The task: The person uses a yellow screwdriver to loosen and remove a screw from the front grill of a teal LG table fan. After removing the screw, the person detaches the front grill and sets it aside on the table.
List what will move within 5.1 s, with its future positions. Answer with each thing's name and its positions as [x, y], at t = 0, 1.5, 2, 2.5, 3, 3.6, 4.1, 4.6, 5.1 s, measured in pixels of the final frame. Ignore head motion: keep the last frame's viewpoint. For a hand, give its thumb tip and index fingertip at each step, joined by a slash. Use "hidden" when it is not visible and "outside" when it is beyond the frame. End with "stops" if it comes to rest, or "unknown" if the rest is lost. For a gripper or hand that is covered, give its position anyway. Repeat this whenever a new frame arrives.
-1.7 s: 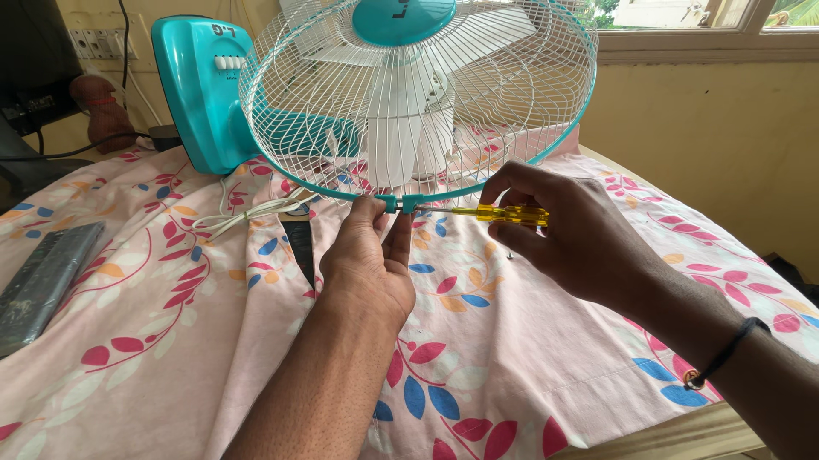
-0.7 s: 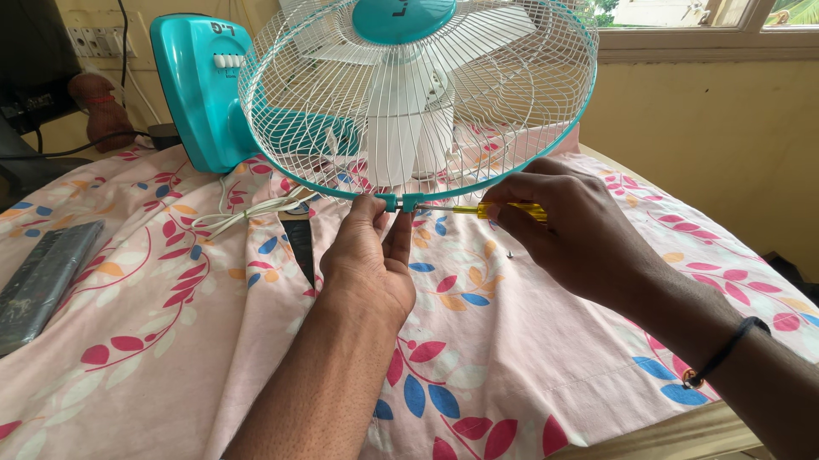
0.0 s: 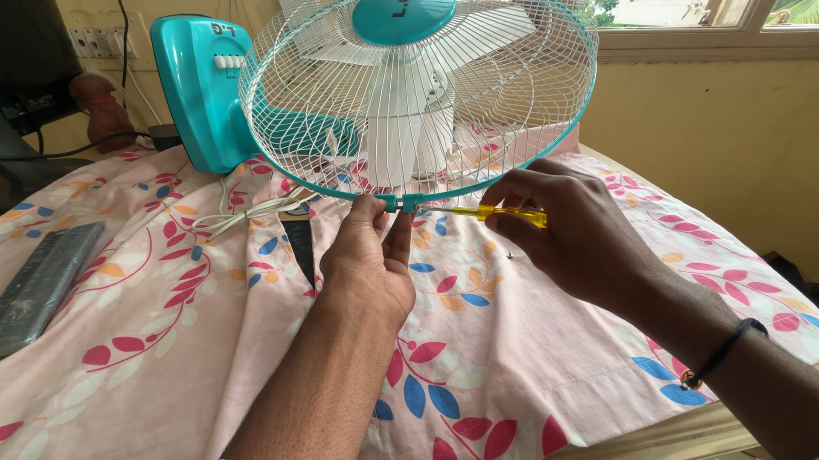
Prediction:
right hand: [494, 222]/[492, 207] [497, 216]/[489, 204] [502, 230]/[488, 215] [505, 230]/[489, 221] [506, 232]/[488, 223] [506, 218]/[489, 205] [495, 223]/[486, 199] [498, 211]/[495, 198] [495, 205]/[496, 200]

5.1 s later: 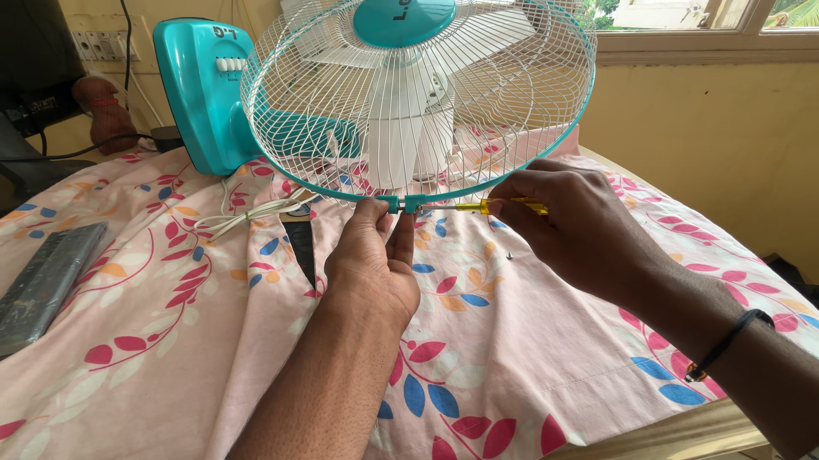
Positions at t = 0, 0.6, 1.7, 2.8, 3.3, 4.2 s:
right hand: [493, 205]/[494, 201] [493, 215]/[494, 205] [493, 227]/[496, 199] [495, 217]/[491, 200] stops

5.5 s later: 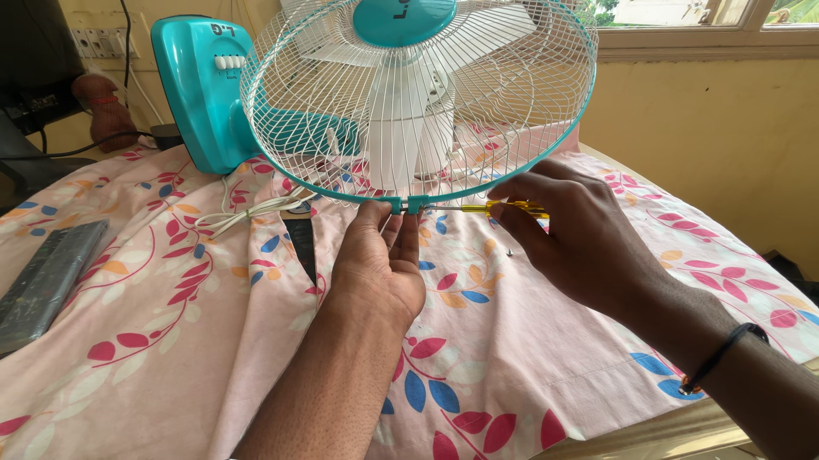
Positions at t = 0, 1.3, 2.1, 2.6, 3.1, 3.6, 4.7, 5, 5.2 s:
right hand: [498, 209]/[496, 198] [493, 210]/[495, 200] [493, 211]/[496, 202] [487, 223]/[499, 196] [489, 224]/[493, 201] [497, 201]/[499, 194] [490, 234]/[497, 211] [489, 231]/[499, 202] [485, 226]/[500, 223]

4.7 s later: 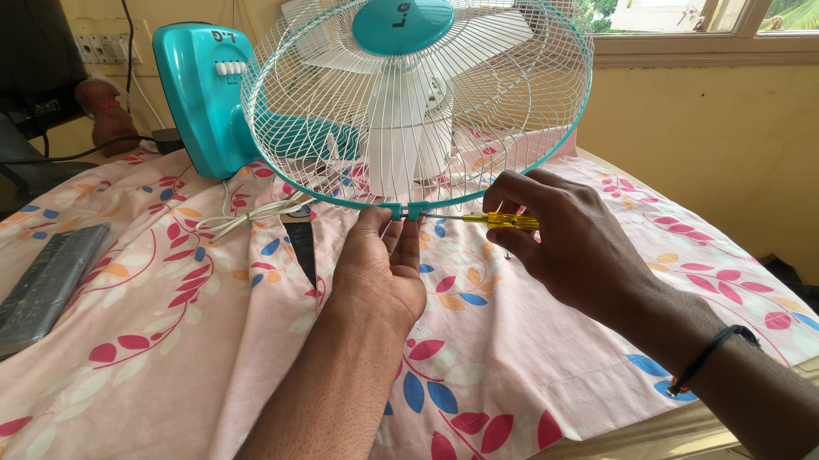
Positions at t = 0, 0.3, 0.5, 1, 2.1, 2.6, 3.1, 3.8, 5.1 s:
yellow screwdriver: [496, 220] [501, 216] [505, 217] [472, 204] [467, 197] [470, 197] [466, 206] [465, 201] [475, 215]
left hand: [388, 204]/[389, 212] [388, 203]/[389, 211] [394, 204]/[394, 211] [397, 212]/[399, 220] [399, 212]/[409, 218] [402, 211]/[411, 215] [401, 212]/[410, 219] [400, 211]/[409, 222] [402, 225]/[405, 224]
right hand: [488, 236]/[495, 213] [487, 233]/[497, 205] [483, 228]/[498, 226] [446, 210]/[447, 242] [446, 205]/[437, 228] [445, 212]/[440, 222] [446, 207]/[439, 236] [446, 207]/[439, 230] [451, 219]/[441, 233]

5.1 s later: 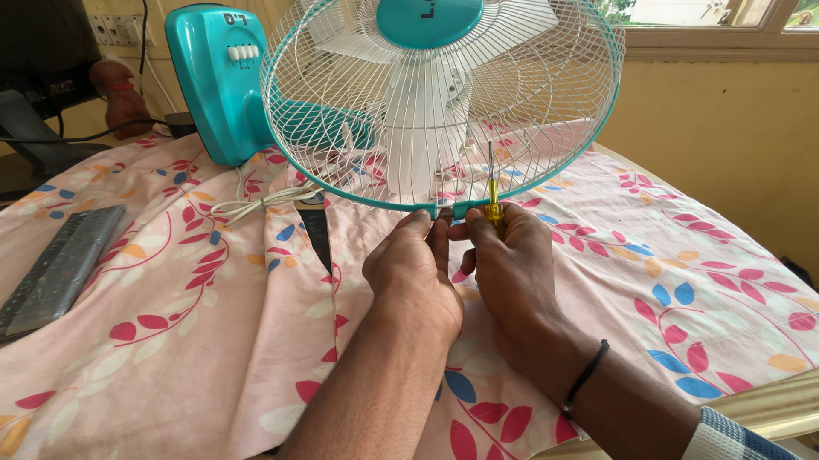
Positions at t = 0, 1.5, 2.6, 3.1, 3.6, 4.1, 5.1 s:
yellow screwdriver: [494, 204] [504, 208] [547, 213] [505, 238] [513, 244] [593, 220] hidden
teal grill rim ring: [440, 208] [439, 219] [423, 195] [427, 190] [425, 190] [426, 202] [451, 205]
small dark screw: hidden hidden [501, 224] [475, 250] [469, 270] stops
left hand: [419, 212]/[422, 212] [463, 215]/[436, 223] [438, 193]/[419, 199] [436, 191]/[422, 195] [437, 189]/[421, 197] [435, 204]/[421, 211] [450, 205]/[453, 211]
right hand: [470, 208]/[458, 222] [477, 214]/[475, 232] [520, 232]/[513, 231] [489, 250]/[490, 253] [502, 253]/[503, 240] [602, 240]/[610, 215] [492, 192]/[485, 213]

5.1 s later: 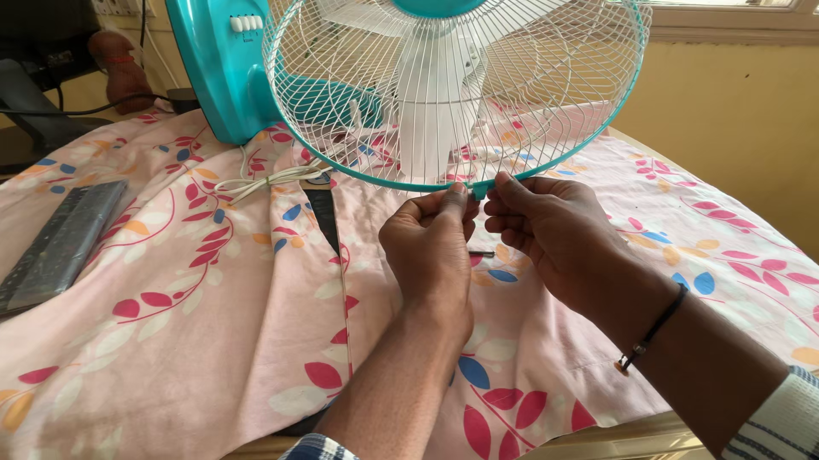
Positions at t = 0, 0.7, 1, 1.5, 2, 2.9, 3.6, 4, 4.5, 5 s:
teal grill rim ring: [461, 187] [484, 193] [478, 201] [467, 207] [423, 217] [402, 224] [395, 226] [385, 222] [383, 212] [284, 219]
white front grill with teal cap: [448, 55] [448, 55] [448, 55] [448, 55] [455, 74] [447, 78] [449, 79] [458, 39] [499, 29] [486, 47]
left hand: [461, 186]/[464, 192] [492, 193]/[498, 195] [489, 201]/[499, 205] [481, 203]/[489, 207] [473, 205]/[490, 214] [468, 220]/[479, 228] [462, 222]/[479, 232] [455, 221]/[473, 228] [457, 214]/[474, 230] [350, 227]/[356, 261]
right hand: [504, 173]/[496, 195] [544, 174]/[536, 178] [547, 179]/[581, 170] [538, 195]/[543, 203] [580, 180]/[574, 186] [554, 213]/[554, 201] [612, 158]/[641, 155] [599, 136]/[583, 165] [563, 113]/[550, 159] [574, 112]/[568, 162]

